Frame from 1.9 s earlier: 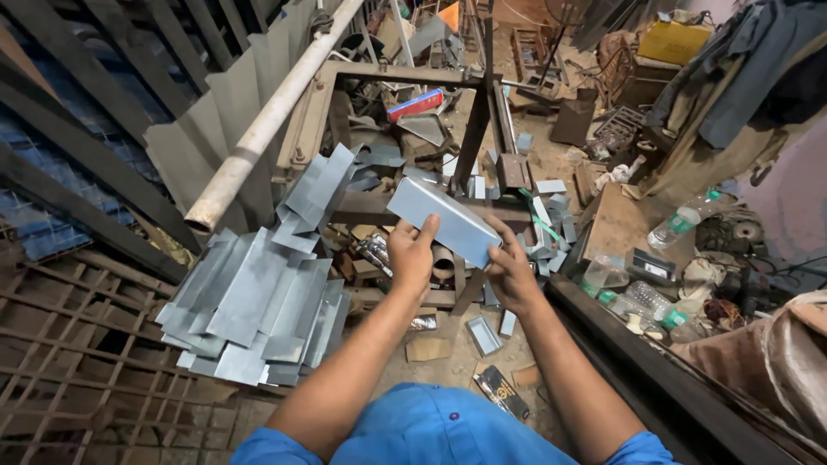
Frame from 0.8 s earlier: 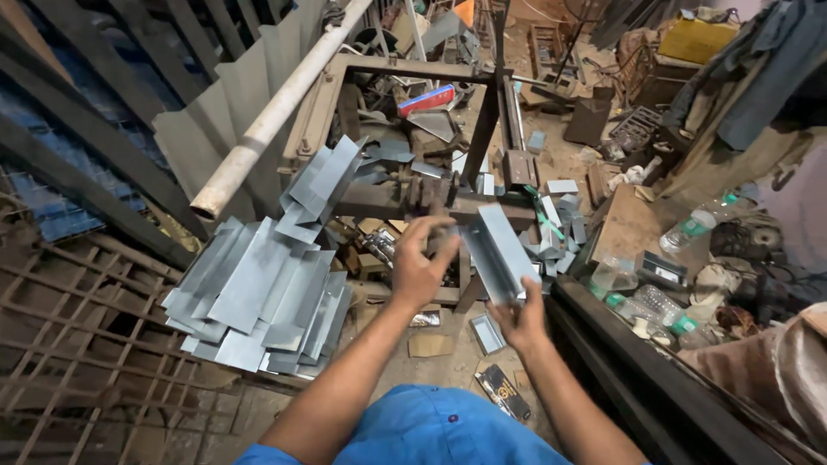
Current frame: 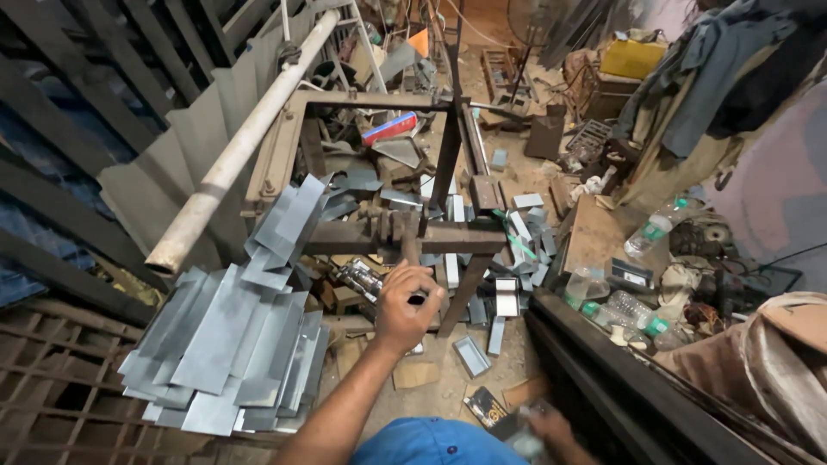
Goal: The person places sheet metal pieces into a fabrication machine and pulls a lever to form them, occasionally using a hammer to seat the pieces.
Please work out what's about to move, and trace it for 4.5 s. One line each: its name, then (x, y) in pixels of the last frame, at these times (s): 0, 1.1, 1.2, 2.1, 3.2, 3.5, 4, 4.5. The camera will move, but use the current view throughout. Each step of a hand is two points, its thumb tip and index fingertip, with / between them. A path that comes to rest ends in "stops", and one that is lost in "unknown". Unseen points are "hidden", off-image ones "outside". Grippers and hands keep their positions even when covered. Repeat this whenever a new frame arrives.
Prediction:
galvanized sheet metal channel: (289, 217) (289, 217) (289, 217) (289, 217) (298, 213) (292, 203) (297, 180) (347, 259)
steel pipe press lever: (411, 254) (403, 257) (403, 254) (399, 253) (398, 250) (396, 248) (398, 249) (411, 273)
left hand: (440, 289)/(433, 292) (426, 312)/(428, 288) (420, 318)/(424, 282) (316, 314)/(315, 285) (293, 210)/(288, 209) (288, 200)/(284, 199) (292, 187)/(288, 183) (333, 265)/(339, 262)
right hand: (512, 403)/(531, 408) (427, 295)/(430, 260) (408, 298)/(409, 264) (405, 290)/(400, 283) (408, 289)/(403, 284) (403, 285)/(400, 282) (405, 286)/(402, 283) (384, 314)/(419, 278)

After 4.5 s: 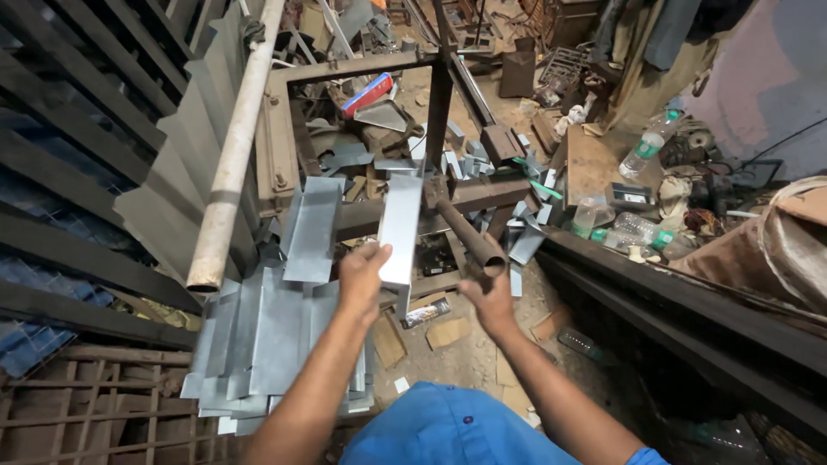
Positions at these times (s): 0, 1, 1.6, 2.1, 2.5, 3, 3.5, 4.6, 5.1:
galvanized sheet metal channel: (399, 239) (438, 306) (449, 307) (437, 297) (431, 292) (448, 269) stops
steel pipe press lever: (468, 235) (468, 235) (468, 235) (468, 219) (446, 123) (430, 105) (431, 92) (422, 82) (418, 85)
left hand: (389, 247)/(391, 243) (423, 302)/(408, 284) (409, 287)/(424, 289) (404, 279)/(405, 284) (405, 271)/(398, 282) (423, 247)/(425, 255) stops
right hand: (463, 285)/(481, 243) (451, 292)/(446, 292) (466, 300)/(463, 279) (478, 248)/(475, 228) (433, 56)/(457, 10) (415, 83)/(426, 1) (416, 76)/outside (423, 117)/(431, 58) (423, 128)/(425, 91)

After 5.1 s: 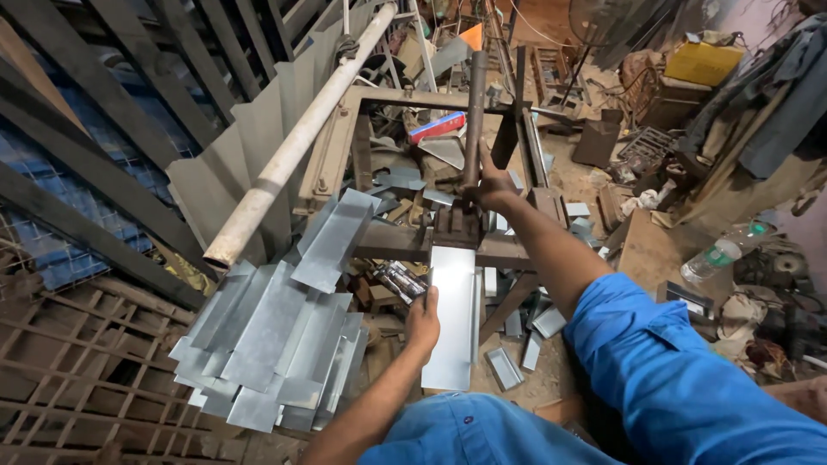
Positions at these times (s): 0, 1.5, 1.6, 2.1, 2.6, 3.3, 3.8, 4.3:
galvanized sheet metal channel: (451, 318) (453, 297) stops
steel pipe press lever: (474, 133) (480, 129) (481, 129) (484, 137) (485, 146) (482, 146) (484, 146) (485, 155)
left hand: (433, 288)/(433, 297) (433, 271)/(435, 272) stops
right hand: (466, 175)/(480, 140) (467, 200)/(489, 164) (467, 200)/(492, 161) (466, 211)/(481, 208) (478, 148)/(504, 98) (485, 103)/(503, 47) (485, 104)/(503, 49) (497, 83)/(504, 74)

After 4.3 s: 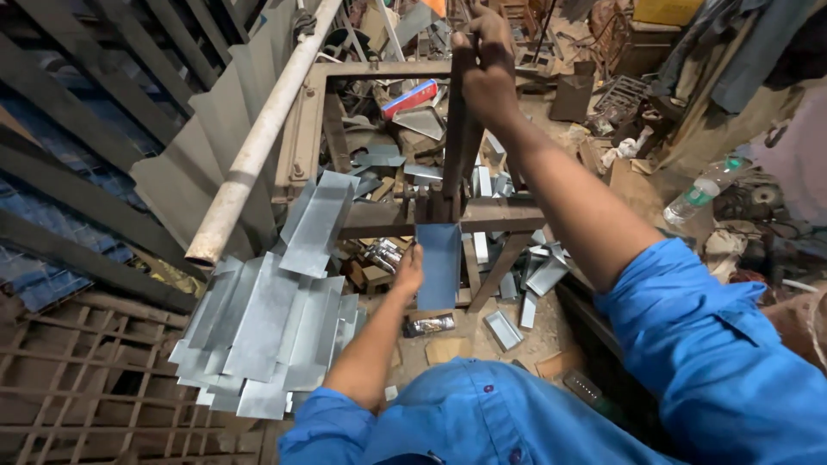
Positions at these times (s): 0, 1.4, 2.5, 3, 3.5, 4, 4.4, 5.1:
galvanized sheet metal channel: (437, 265) (440, 313) (440, 313) (437, 271) (435, 271) (398, 278) stops
steel pipe press lever: (456, 116) (467, 220) (458, 252) (451, 231) (449, 225) (461, 238) (463, 236) (465, 248)
left hand: (419, 246)/(416, 245) (480, 183)/(487, 166) (450, 266)/(457, 234) (418, 230)/(411, 248) (417, 229)/(412, 249) (495, 232)/(504, 225) (483, 236)/(501, 230) (485, 247)/(499, 245)
right hand: (460, 38)/(466, 28) (479, 185)/(464, 178) (454, 262)/(459, 260) (457, 243)/(456, 258) (472, 234)/(466, 249) (487, 256)/(467, 243) (474, 246)/(464, 234) (473, 259)/(463, 257)

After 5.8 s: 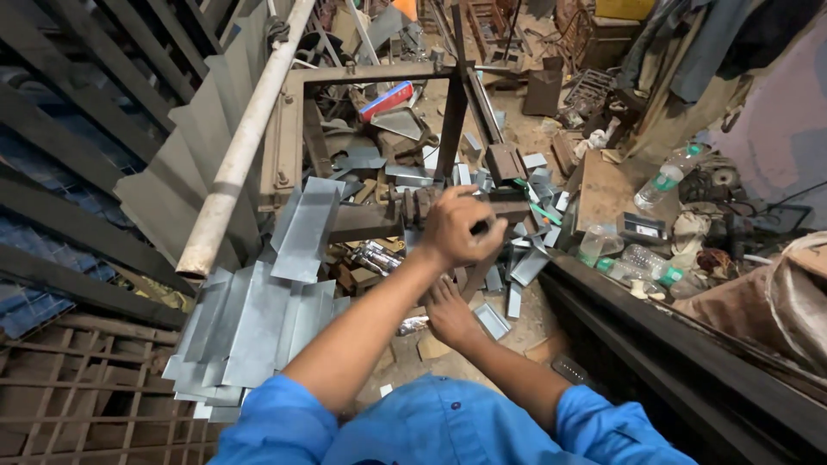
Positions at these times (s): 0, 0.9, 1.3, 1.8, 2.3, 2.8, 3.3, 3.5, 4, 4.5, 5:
galvanized sheet metal channel: (420, 256) (444, 234) (444, 232) (448, 223) (450, 224) (441, 230) (442, 229) (442, 230) (445, 238) (440, 284) (563, 217)
steel pipe press lever: (459, 220) (448, 140) (448, 135) (448, 131) (445, 132) (444, 131) (440, 122) (441, 124) (445, 123) (447, 134) (452, 226)
left hand: (502, 223)/(486, 225) (473, 58)/(467, 73) (470, 47)/(467, 67) (468, 40)/(467, 61) (462, 33)/(461, 56) (462, 35)/(459, 55) (458, 24)/(456, 48) (458, 24)/(455, 47) (465, 26)/(459, 49) (470, 44)/(467, 65) (501, 276)/(484, 266)
right hand: (431, 319)/(426, 288) (434, 275)/(432, 276) (434, 273)/(433, 273) (434, 272)/(432, 265) (436, 270)/(433, 264) (433, 261)/(436, 262) (430, 264)/(426, 260) (428, 269)/(427, 266) (429, 286)/(423, 278) (454, 305)/(454, 299) (570, 305)/(577, 297)

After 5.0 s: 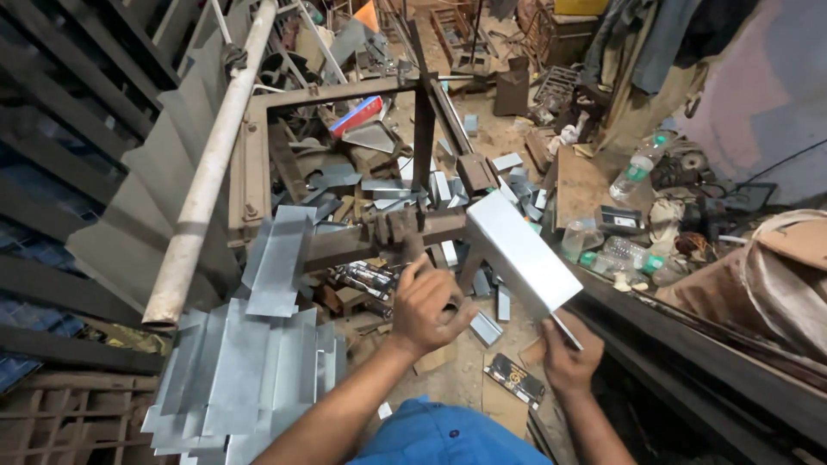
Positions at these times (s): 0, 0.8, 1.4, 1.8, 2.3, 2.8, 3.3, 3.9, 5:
galvanized sheet metal channel: (523, 256) (456, 256) (464, 259) (435, 223) (336, 258) (369, 312) (404, 303) (412, 293) (415, 276)
steel pipe press lever: (419, 258) (438, 321) (438, 321) (438, 321) (438, 321) (399, 173) (389, 123) (385, 121) (392, 113)
left hand: (474, 304)/(457, 294) (447, 289)/(421, 235) (420, 283)/(455, 260) (389, 249)/(408, 236) (309, 275)/(324, 271) (348, 315)/(359, 341) (383, 305)/(385, 311) (394, 296)/(393, 297) (395, 272)/(395, 275)
right hand: (547, 322)/(553, 313) (511, 271)/(514, 250) (515, 248)/(476, 246) (462, 272)/(462, 216) (432, 355)/(424, 293) (388, 119)/(410, 75) (381, 153)/(390, 129) (385, 164)/(399, 117) (393, 160)/(406, 109)

